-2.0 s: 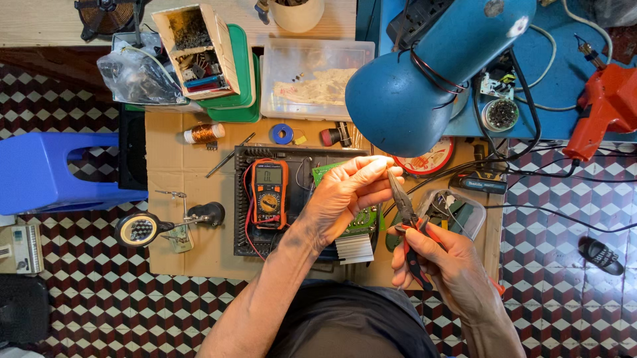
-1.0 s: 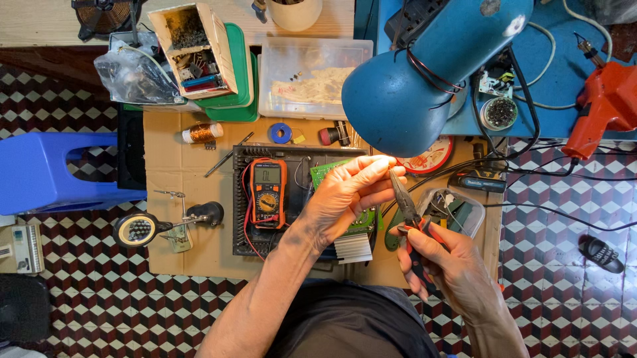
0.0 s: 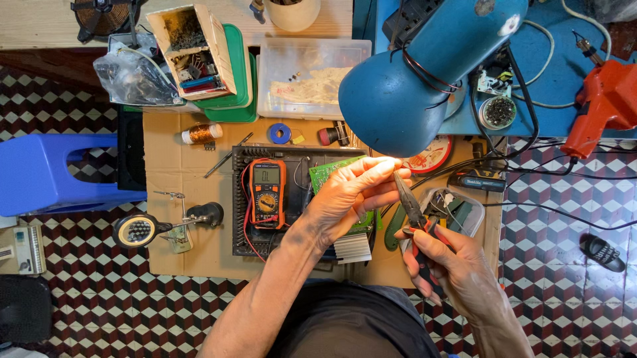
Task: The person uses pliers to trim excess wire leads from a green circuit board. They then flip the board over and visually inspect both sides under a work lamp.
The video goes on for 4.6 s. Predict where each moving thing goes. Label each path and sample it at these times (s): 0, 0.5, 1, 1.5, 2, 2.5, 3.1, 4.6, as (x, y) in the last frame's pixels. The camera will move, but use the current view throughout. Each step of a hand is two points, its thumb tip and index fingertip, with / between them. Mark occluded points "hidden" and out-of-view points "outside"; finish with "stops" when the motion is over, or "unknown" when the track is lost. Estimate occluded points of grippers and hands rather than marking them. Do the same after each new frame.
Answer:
right hand: (423, 233)/(401, 237) (424, 235)/(401, 233) (425, 233)/(401, 234) (422, 234)/(401, 234) (424, 234)/(399, 232) (423, 232)/(399, 230) (422, 230)/(398, 230) (410, 224)/(391, 225)

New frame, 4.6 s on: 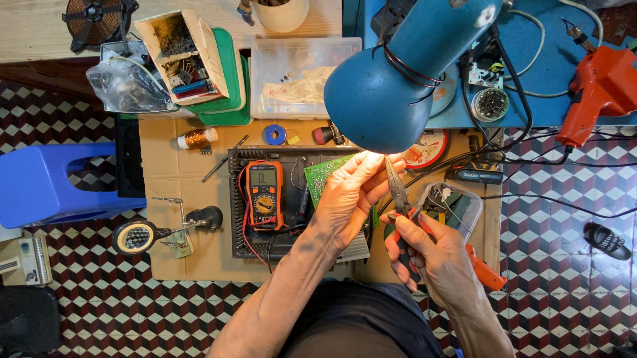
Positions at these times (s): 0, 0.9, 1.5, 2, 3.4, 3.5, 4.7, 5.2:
red and black needle-nose pliers: (405, 214) (408, 219) (408, 221) (407, 219) (399, 201) (399, 199) (393, 194) (394, 194)
tiny electronic component with wire leads: (384, 155) (380, 164) (380, 166) (379, 163) (378, 148) stops
left hand: (373, 156)/(389, 150) (369, 159)/(384, 161) (367, 161)/(383, 164) (366, 159)/(381, 161) (362, 148)/(377, 147) stops
right hand: (405, 221)/(386, 222) (415, 228)/(394, 234) (414, 231)/(394, 234) (414, 229)/(393, 232) (398, 209)/(384, 211) (395, 207)/(382, 207) (385, 202)/(385, 189) (387, 200)/(391, 186)

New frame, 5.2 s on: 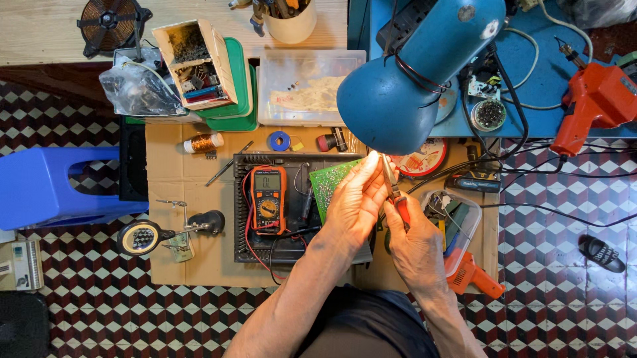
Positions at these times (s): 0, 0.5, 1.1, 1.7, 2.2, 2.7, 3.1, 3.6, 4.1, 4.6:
red and black needle-nose pliers: (397, 202) (398, 205) (395, 212) (395, 215) (396, 216) (396, 215) stops
right hand: (390, 207)/(394, 194) (393, 211)/(384, 215) (399, 220)/(382, 227) (398, 221)/(384, 234) (399, 224)/(384, 233) (400, 224)/(384, 229) (398, 222)/(385, 229) (394, 220)/(381, 226) (395, 219)/(380, 226) (402, 219)/(383, 220)

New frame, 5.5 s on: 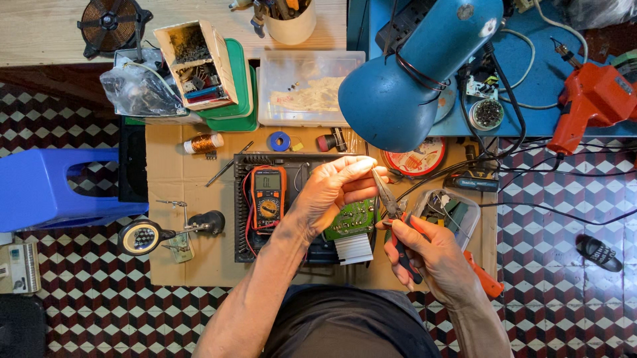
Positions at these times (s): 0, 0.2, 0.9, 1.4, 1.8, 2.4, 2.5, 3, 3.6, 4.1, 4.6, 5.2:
red and black needle-nose pliers: (395, 216) (396, 217) (394, 214) (398, 212) (399, 212) (402, 219) (402, 220) (403, 220) (409, 220) (411, 219) (414, 219) (415, 223)
tiny electronic component with wire leads: (373, 167) (371, 168) (375, 161) (375, 159) (376, 159) (378, 162) (378, 162) (383, 163) (391, 161) (388, 163) (389, 163) (390, 169)
left hand: (362, 162)/(375, 161) (361, 163)/(373, 163) (364, 159)/(378, 159) (363, 156)/(374, 160) (364, 157)/(371, 161) (367, 156)/(379, 163) (367, 155)/(381, 162) (370, 158)/(386, 163) (369, 158)/(384, 153) (371, 158)/(386, 155) (376, 161)/(392, 158) (375, 165)/(389, 163)
right hand: (401, 223)/(382, 229) (401, 225)/(381, 230) (405, 223)/(380, 224) (406, 220)/(383, 223) (405, 219)/(385, 220) (407, 229)/(389, 233) (408, 229)/(394, 240) (409, 230)/(389, 235) (412, 227)/(394, 232) (412, 226)/(393, 232) (416, 228)/(398, 231) (419, 229)/(404, 236)

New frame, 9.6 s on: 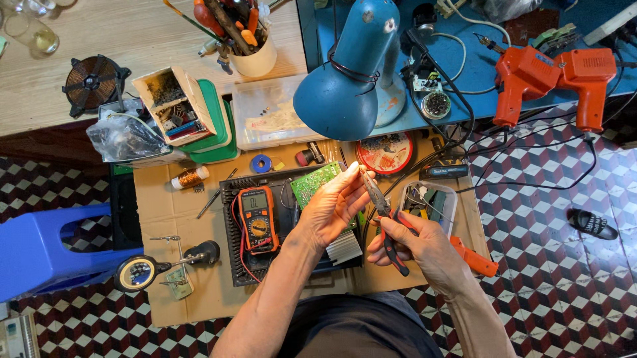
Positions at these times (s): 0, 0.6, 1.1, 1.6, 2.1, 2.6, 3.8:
red and black needle-nose pliers: (386, 214) (385, 213) (386, 213) (387, 214) (391, 215) (401, 230) (414, 211)
left hand: (351, 168)/(361, 169) (350, 168)/(362, 168) (350, 168)/(363, 168) (352, 169)/(363, 169) (352, 168)/(364, 170) (363, 169)/(371, 172) (386, 171)/(390, 175)
right hand: (389, 220)/(379, 229) (389, 219)/(378, 228) (389, 218)/(380, 228) (390, 219)/(381, 231) (394, 219)/(381, 227) (399, 225)/(384, 235) (402, 218)/(395, 224)

